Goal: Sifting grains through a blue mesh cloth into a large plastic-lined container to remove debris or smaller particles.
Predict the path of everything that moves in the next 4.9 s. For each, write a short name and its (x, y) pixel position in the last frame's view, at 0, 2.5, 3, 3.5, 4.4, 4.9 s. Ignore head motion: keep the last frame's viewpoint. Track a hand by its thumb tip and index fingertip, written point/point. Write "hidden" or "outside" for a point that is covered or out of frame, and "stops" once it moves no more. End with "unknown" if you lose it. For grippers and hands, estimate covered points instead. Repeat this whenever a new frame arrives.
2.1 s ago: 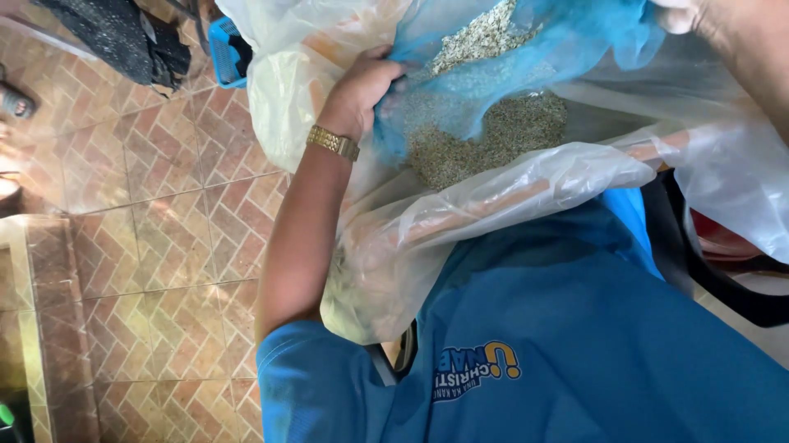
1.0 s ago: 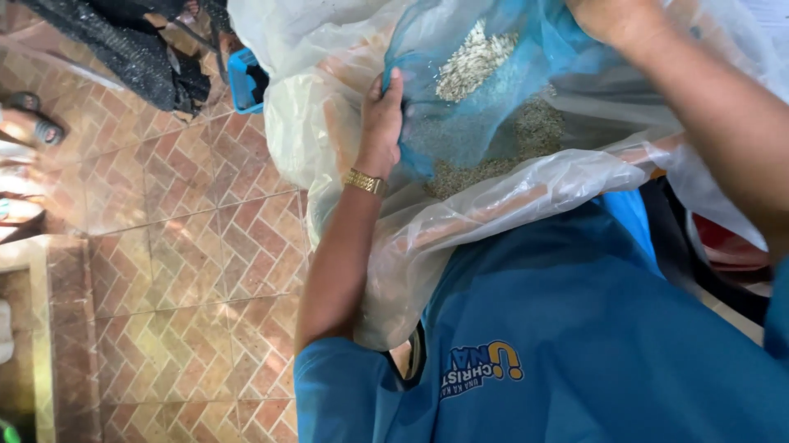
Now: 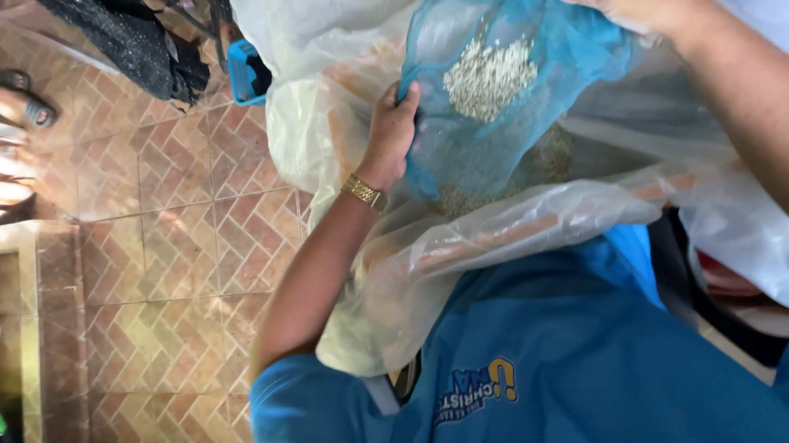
blue mesh cloth with grains: (497, 84) (497, 64) (500, 71) (497, 70) (517, 70) (510, 79)
left hand: (416, 78)/(423, 91) (420, 71)/(425, 80) (420, 72)/(425, 81) (406, 61)/(427, 56) (423, 63)/(446, 57) (429, 65)/(452, 62)

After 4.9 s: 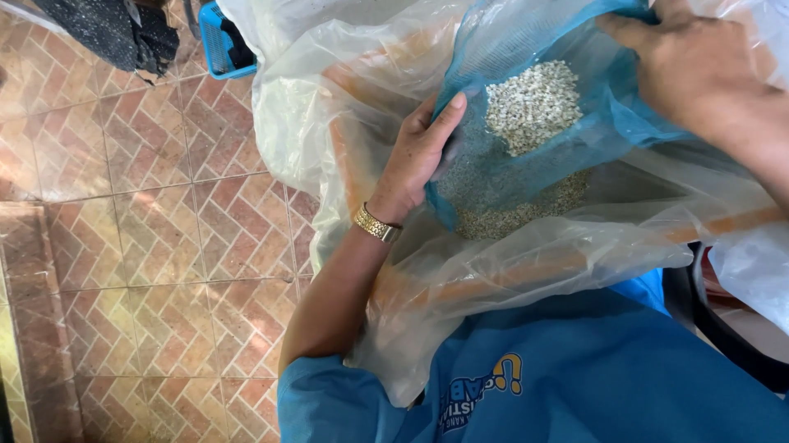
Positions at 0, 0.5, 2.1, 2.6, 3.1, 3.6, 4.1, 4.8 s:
blue mesh cloth with grains: (542, 105) (550, 119) (544, 110) (544, 107) (537, 105) (548, 108) (542, 107) (539, 107)
left hand: (460, 98)/(482, 88) (458, 102)/(478, 100) (449, 101)/(465, 103) (445, 101)/(462, 99) (444, 96)/(454, 105) (443, 93)/(462, 91) (443, 92)/(449, 108) (441, 100)/(458, 103)
right hand: (655, 51)/(606, 20) (619, 74)/(576, 43) (649, 48)/(592, 25) (649, 43)/(595, 24) (654, 49)/(610, 15) (663, 40)/(609, 13) (653, 44)/(607, 29) (642, 65)/(595, 49)

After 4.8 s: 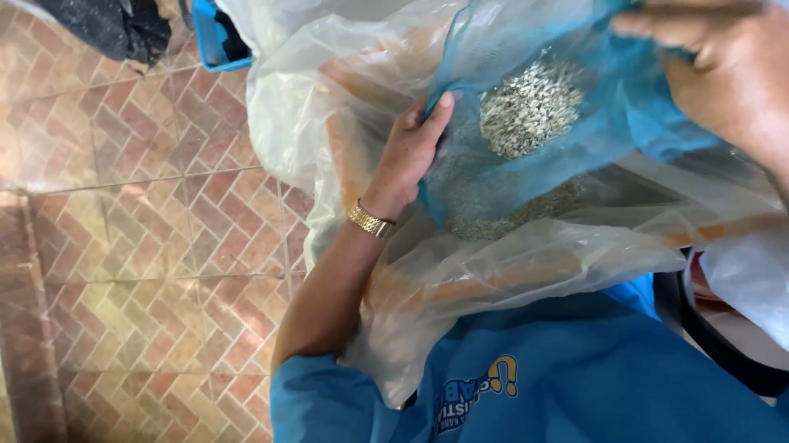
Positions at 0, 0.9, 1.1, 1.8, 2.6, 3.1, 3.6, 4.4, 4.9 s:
blue mesh cloth with grains: (549, 105) (560, 109) (562, 107) (555, 103) (547, 112) (550, 98) (553, 106) (537, 126) (535, 120)
left hand: (450, 96)/(466, 99) (450, 92)/(469, 100) (456, 96)/(471, 100) (460, 98)/(472, 99) (454, 98)/(469, 96) (452, 96)/(464, 105) (452, 102)/(465, 100) (442, 77)/(482, 79) (443, 77)/(484, 76)
right hand: (654, 64)/(607, 46) (664, 59)/(612, 44) (661, 58)/(616, 36) (657, 56)/(620, 32) (652, 47)/(618, 24) (652, 40)/(632, 21) (648, 52)/(621, 34) (604, 103)/(581, 76) (612, 94)/(591, 63)

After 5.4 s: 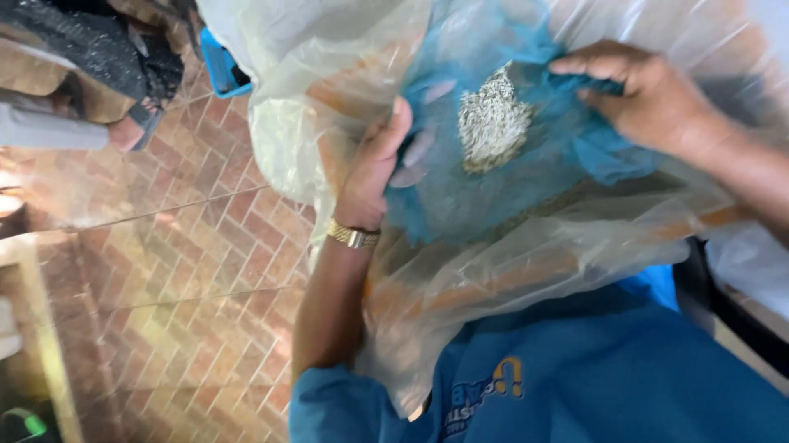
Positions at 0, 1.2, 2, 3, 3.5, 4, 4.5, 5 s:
left hand: (393, 94)/(442, 73) (420, 130)/(410, 134) (427, 129)/(443, 110) (426, 127)/(446, 110) (424, 128)/(441, 113) stops

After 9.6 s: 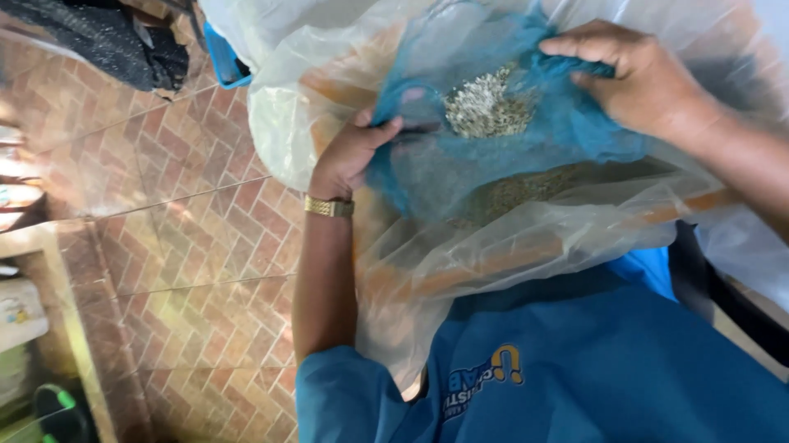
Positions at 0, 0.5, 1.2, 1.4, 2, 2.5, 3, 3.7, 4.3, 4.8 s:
blue mesh cloth with grains: (496, 108) (501, 101) (507, 101) (511, 97) (516, 96) (507, 104) (513, 98) stops
left hand: (410, 130)/(429, 98) (406, 120)/(416, 104) (416, 122)/(417, 120) (419, 121)/(420, 124) (424, 129)/(428, 126) (426, 138)/(433, 124) (429, 136)/(436, 113) (427, 131)/(434, 117) (431, 131)/(437, 118) (429, 133)/(434, 124)
right hand: (575, 77)/(546, 47) (580, 68)/(552, 38) (595, 38)/(576, 8) (598, 42)/(579, 8) (598, 48)/(573, 20) (593, 52)/(566, 28) (595, 51)/(566, 25) (595, 48)/(566, 24) (599, 47)/(573, 19) (599, 54)/(564, 37)

